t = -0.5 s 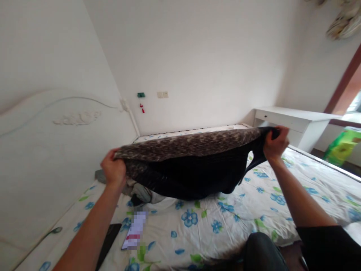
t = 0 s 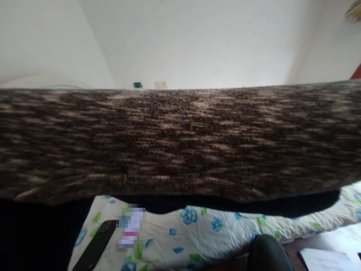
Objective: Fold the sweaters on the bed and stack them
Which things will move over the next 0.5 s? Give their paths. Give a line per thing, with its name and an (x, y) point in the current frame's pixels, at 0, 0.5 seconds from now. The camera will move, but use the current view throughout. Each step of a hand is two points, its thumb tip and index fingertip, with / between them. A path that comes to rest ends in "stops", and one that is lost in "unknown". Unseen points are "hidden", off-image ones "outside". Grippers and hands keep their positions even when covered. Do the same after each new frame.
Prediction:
navy sweater with speckled gray yoke: (198, 182) (201, 199)

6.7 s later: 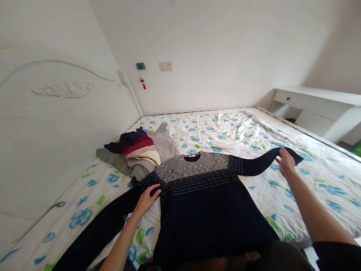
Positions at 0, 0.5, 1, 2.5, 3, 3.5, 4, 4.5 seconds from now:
left hand: (160, 190)/(160, 186) (157, 190)/(157, 185) (159, 198)/(163, 191) (163, 217)/(160, 213) unknown
right hand: (285, 153)/(285, 150) (204, 206)/(198, 199) (229, 181)/(225, 177) (243, 193)/(247, 192) (231, 185)/(230, 180) (228, 185)/(226, 180) (227, 186)/(227, 183) (212, 178)/(210, 174)

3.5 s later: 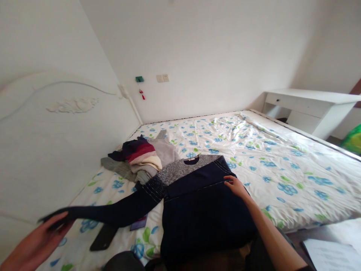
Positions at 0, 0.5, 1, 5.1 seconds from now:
navy sweater with speckled gray yoke: (202, 203) (202, 202) (201, 202) (209, 199)
left hand: (78, 194)/(80, 195) (180, 178)/(180, 173) (160, 193)/(159, 187) (172, 214)/(165, 215)
right hand: (225, 183)/(223, 179) (225, 184)/(225, 181) (211, 177)/(209, 175) (250, 202)/(255, 203)

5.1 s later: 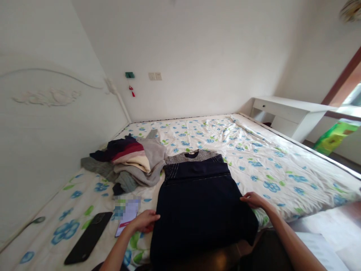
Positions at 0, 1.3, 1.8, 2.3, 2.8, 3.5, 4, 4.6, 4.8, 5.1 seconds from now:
navy sweater with speckled gray yoke: (200, 199) (198, 195) (198, 196) (198, 193) (197, 189) (199, 203) (198, 202) (197, 206) stops
left hand: (163, 218)/(154, 220) (162, 167)/(158, 167) unknown
right hand: (240, 201)/(244, 202) (225, 181)/(231, 173) (225, 168)/(226, 167) (216, 158)/(220, 157) (231, 164)/(231, 167) (227, 189)/(226, 187) (228, 219)/(218, 212) (231, 187)/(232, 183) (232, 187)/(233, 185) (231, 191)/(234, 192)

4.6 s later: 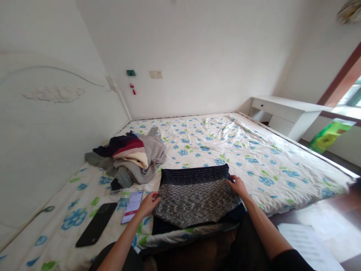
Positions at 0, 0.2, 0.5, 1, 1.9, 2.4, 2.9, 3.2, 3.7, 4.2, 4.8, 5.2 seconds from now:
navy sweater with speckled gray yoke: (196, 197) (196, 198) (195, 197) (197, 198) (192, 203) (192, 204) (195, 198) stops
left hand: (161, 198)/(159, 194) (164, 196)/(158, 195) (161, 202)/(158, 201) (161, 206)/(156, 205) (163, 190)/(158, 191) (162, 184)/(161, 188) (162, 178)/(161, 179) (175, 175)/(174, 169) (174, 178)/(171, 172) (166, 178)/(162, 172) (165, 180)/(163, 175) (161, 188)/(161, 180)
right hand: (228, 181)/(229, 178) (229, 181)/(230, 179) (228, 185)/(231, 185) (232, 188)/(236, 189) (227, 180)/(231, 175) (223, 176)/(225, 177) (225, 172)/(228, 169) (206, 174)/(207, 165) (196, 176)/(198, 168) (210, 170)/(215, 164) (209, 173)/(211, 167) (219, 179)/(220, 171)

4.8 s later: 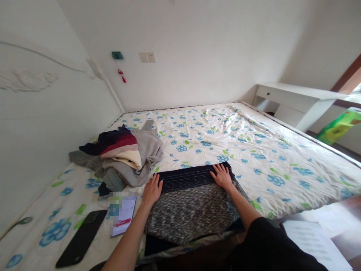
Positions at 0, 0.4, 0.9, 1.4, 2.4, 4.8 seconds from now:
navy sweater with speckled gray yoke: (195, 203) (196, 202) (197, 200) (196, 201) (197, 200) (280, 176)
left hand: (161, 182)/(159, 175) (157, 192)/(157, 182) (155, 213)/(150, 211) (155, 212)/(151, 209) (165, 203)/(167, 195) (180, 196)/(177, 191)
right hand: (211, 172)/(213, 165) (222, 179)/(223, 169) (239, 192)/(242, 186) (241, 185)/(242, 184) (224, 184)/(225, 175) (263, 189)/(258, 185)

